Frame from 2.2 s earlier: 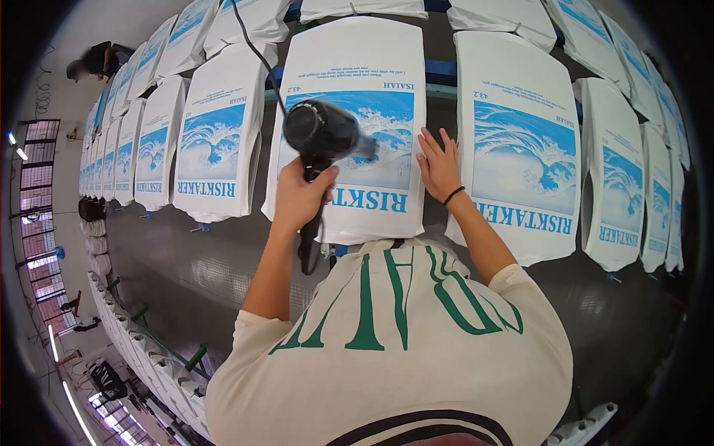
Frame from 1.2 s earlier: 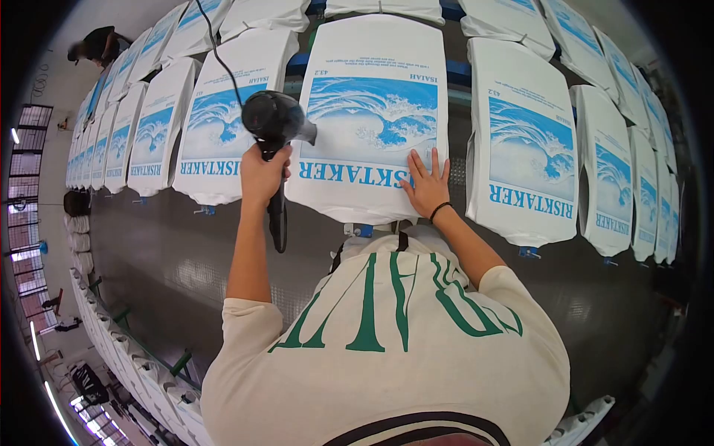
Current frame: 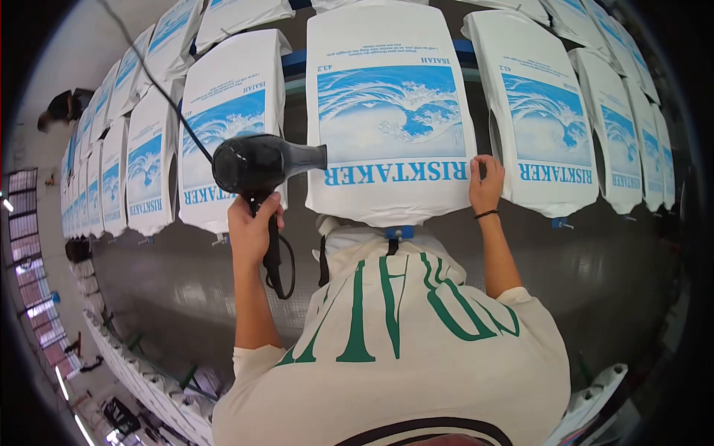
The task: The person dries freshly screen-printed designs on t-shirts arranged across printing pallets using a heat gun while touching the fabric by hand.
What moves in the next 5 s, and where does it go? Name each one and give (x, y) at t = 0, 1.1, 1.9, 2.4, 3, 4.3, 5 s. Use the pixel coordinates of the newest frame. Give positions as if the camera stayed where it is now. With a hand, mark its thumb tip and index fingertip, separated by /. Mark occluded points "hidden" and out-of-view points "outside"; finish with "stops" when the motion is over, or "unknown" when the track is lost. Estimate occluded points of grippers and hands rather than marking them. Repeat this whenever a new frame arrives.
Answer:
black hair dryer: (259, 169) (474, 153) (282, 186) (269, 117) (309, 18) (313, 12) (436, 31)
left hand: (277, 194)/(272, 195) (482, 192)/(467, 191) (304, 212)/(298, 217) (288, 145)/(282, 149) (322, 37)/(313, 44) (328, 30)/(321, 40) (453, 58)/(444, 63)
right hand: (472, 160)/(477, 156) (499, 202)/(500, 187) (468, 196)/(479, 176) (466, 191)/(479, 173) (476, 148)/(477, 130) (463, 110)/(462, 94) (466, 108)/(464, 94)

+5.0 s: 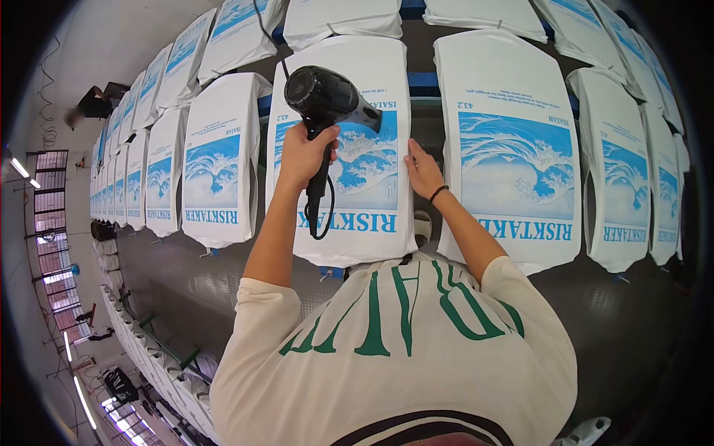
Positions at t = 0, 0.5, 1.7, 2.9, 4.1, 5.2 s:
black hair dryer: (322, 101) (291, 114) (262, 213) (308, 233) (229, 236) (571, 249)
left hand: (340, 128)/(334, 133) (308, 140)/(304, 144) (279, 236)/(277, 236) (323, 264)/(318, 264) (245, 256)/(244, 257) (566, 280)/(551, 275)
right hand: (406, 157)/(409, 140) (385, 142)/(389, 119) (385, 157)/(388, 133) (394, 230)/(392, 208) (386, 249)/(394, 226) (573, 228)/(577, 214)

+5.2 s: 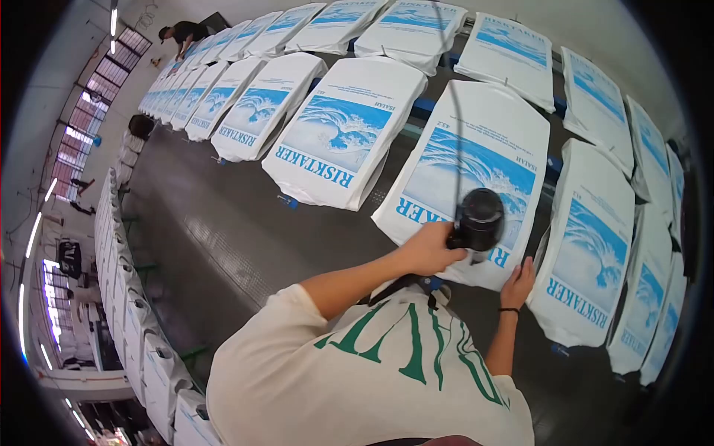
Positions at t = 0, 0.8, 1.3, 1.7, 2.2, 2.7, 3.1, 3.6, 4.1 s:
black hair dryer: (477, 223) (378, 164) (485, 165) (537, 142) (451, 105) (429, 84) (529, 130) (446, 115) (389, 152)
left hand: (465, 252)/(453, 249) (378, 191)/(371, 193) (485, 196)/(477, 197) (534, 167)/(524, 171) (455, 131)/(444, 134) (433, 105)/(425, 110) (527, 154)/(518, 153) (450, 140)/(441, 141) (395, 178)/(387, 181)
right hand: (518, 267)/(528, 257) (514, 260)/(525, 254) (521, 252)/(529, 241) (532, 244)/(538, 231) (530, 219)/(538, 208) (525, 215)/(537, 205) (530, 217)/(538, 207) (529, 220)/(537, 207) (517, 232)/(529, 221)

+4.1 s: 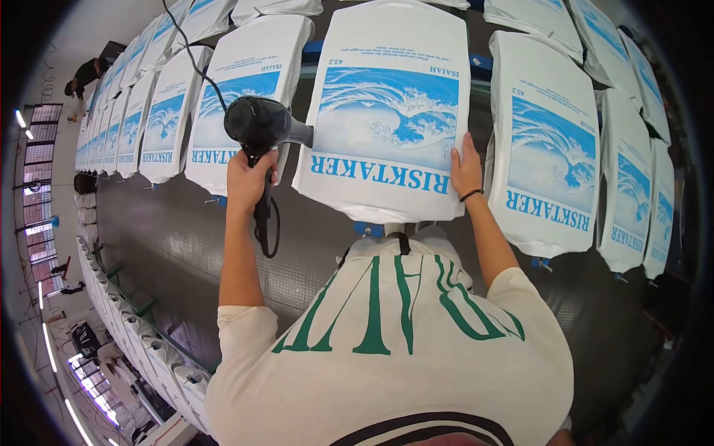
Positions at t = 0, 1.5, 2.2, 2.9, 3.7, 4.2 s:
black hair dryer: (260, 128) (410, 14) (310, 10) (410, 135) (250, 167) (362, 179)
left hand: (275, 152)/(271, 158) (419, 37)/(408, 43) (325, 28)/(317, 36) (412, 171)/(401, 171) (267, 191)/(263, 194) (371, 213)/(363, 211)
right hand: (454, 149)/(467, 132) (471, 115)/(474, 98) (457, 94)/(463, 80) (482, 133)/(486, 114) (436, 206)/(445, 184) (463, 218)/(470, 200)

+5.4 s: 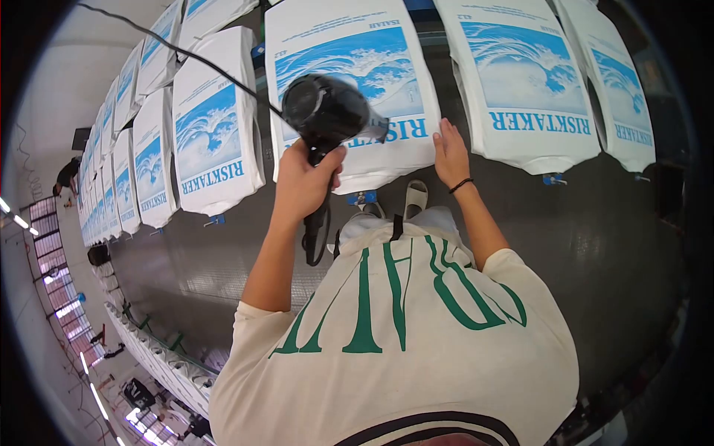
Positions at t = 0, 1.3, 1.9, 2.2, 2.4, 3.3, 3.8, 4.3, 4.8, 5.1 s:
black hair dryer: (326, 115) (212, 80) outside (371, 20) (367, 62) (234, 73) (240, 39) (303, 49) outside outside
left hand: (342, 150)/(335, 153) (227, 97)/(227, 105) (344, 13)/(338, 21) (385, 48)/(377, 56) (384, 91)/(375, 97) (257, 86)/(255, 94) (253, 54)/(251, 62) (318, 73)/(312, 78) (363, 7)/(356, 15) outside/(342, 6)
right hand: (435, 135)/(442, 120) (415, 155)/(421, 129) (427, 105)/(438, 88) (443, 90)/(446, 74) (439, 83)/(438, 66) (418, 69)/(422, 52) (419, 63)/(423, 49) (421, 64)/(423, 49) (419, 57)/(420, 41) (405, 52)/(404, 33)

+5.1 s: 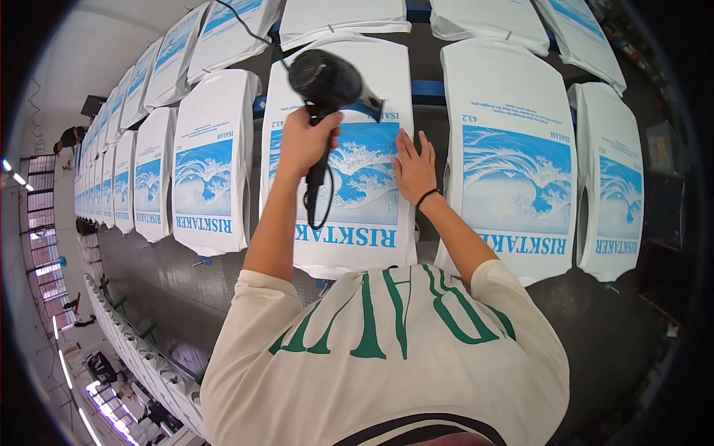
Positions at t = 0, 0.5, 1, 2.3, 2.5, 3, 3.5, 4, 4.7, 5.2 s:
black hair dryer: (326, 85) (247, 88) (336, 77) (268, 134) (337, 131) (594, 131) (577, 105) (486, 95) (605, 125) (595, 152)
left hand: (338, 115)/(332, 121) (260, 108)/(258, 114) (346, 107)/(340, 113) (282, 162)/(280, 166) (354, 165)/(346, 166) (589, 156)/(579, 157) (577, 134)/(566, 137) (496, 126)/(484, 132) (605, 152)/(597, 155) (598, 180)/(589, 181)

